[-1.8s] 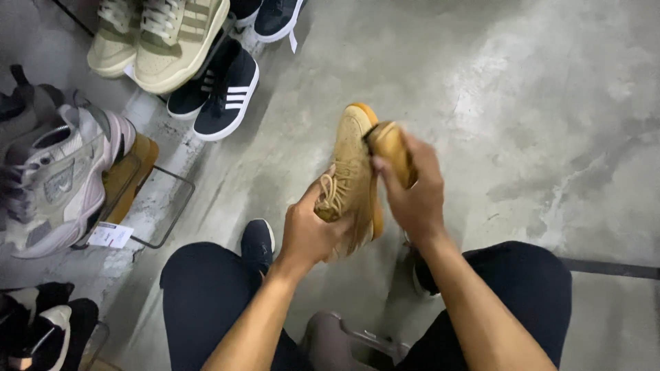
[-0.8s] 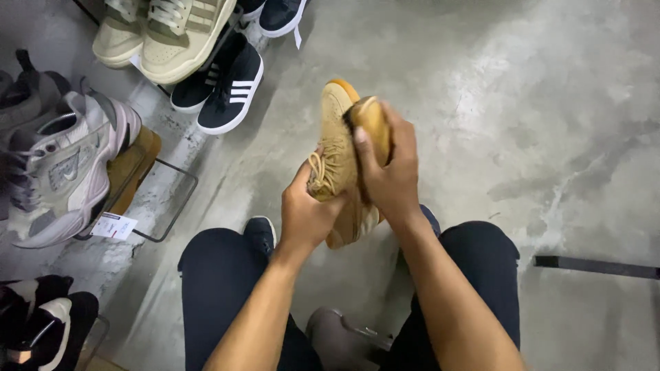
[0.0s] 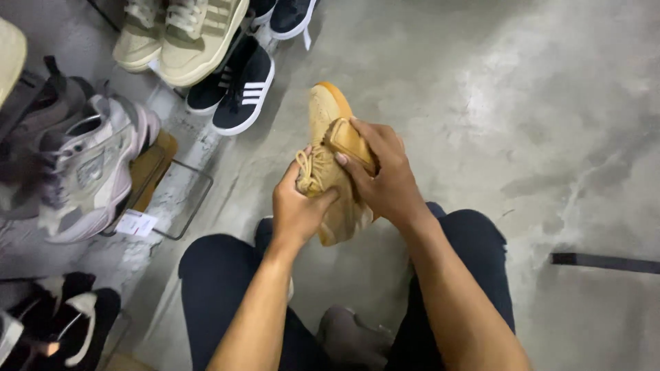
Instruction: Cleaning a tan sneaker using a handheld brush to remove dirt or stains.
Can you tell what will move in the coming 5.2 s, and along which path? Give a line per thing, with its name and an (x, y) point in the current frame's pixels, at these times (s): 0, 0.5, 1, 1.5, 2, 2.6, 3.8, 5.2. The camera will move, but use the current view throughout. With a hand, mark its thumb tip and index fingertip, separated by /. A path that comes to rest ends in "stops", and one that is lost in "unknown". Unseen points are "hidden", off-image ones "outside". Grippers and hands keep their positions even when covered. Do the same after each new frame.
tan suede sneaker: (332, 167) (328, 168) (329, 168) (339, 172) (346, 170) (349, 166) (356, 162) (352, 155)
wooden shoe brush: (351, 146) (350, 159) (361, 154) (378, 149) (381, 157) (397, 166) (382, 170) (389, 160)
left hand: (336, 189)/(312, 146) (334, 187)/(307, 145) (336, 185)/(304, 145) (343, 192)/(312, 148) (352, 190)/(319, 147) (359, 187)/(320, 144) (358, 180)/(331, 144) (353, 169)/(327, 142)
right hand: (339, 158)/(351, 116) (337, 173)/(347, 134) (352, 162)/(365, 130) (365, 156)/(382, 124) (365, 168)/(382, 132) (387, 175)/(395, 140) (371, 179)/(380, 145) (377, 166)/(393, 135)

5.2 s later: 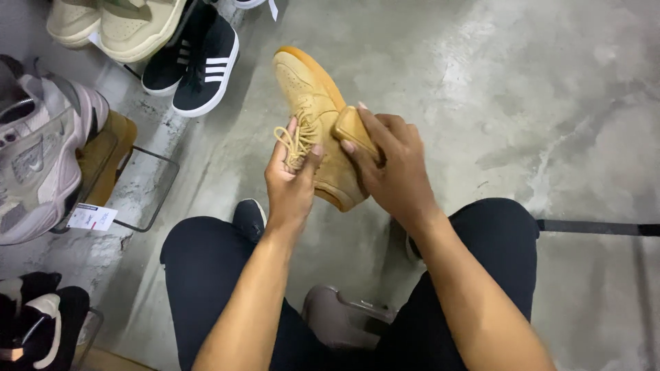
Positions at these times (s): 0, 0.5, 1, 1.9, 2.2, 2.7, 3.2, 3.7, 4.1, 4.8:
tan suede sneaker: (320, 131) (322, 132) (315, 131) (307, 127) (308, 126) (302, 125) (307, 125) (299, 123) (302, 125) (311, 117)
wooden shoe brush: (357, 134) (367, 128) (366, 140) (355, 158) (349, 158) (351, 170) (358, 163) (371, 148) (374, 147) (389, 138)
left hand: (322, 146)/(292, 119) (319, 150)/(290, 120) (310, 148)/(280, 118) (302, 144)/(270, 122) (308, 141)/(273, 117) (302, 141)/(270, 121) (304, 140)/(273, 119) (299, 139)/(267, 118) (298, 141)/(269, 120) (321, 150)/(270, 114)
right hand: (345, 142)/(360, 108) (353, 139)/(367, 102) (356, 148)/(366, 115) (351, 171)/(352, 137) (338, 171)/(345, 132) (339, 183)/(340, 146) (352, 176)/(354, 140) (362, 158)/(372, 124) (366, 156)/(377, 124) (402, 123)/(402, 106)

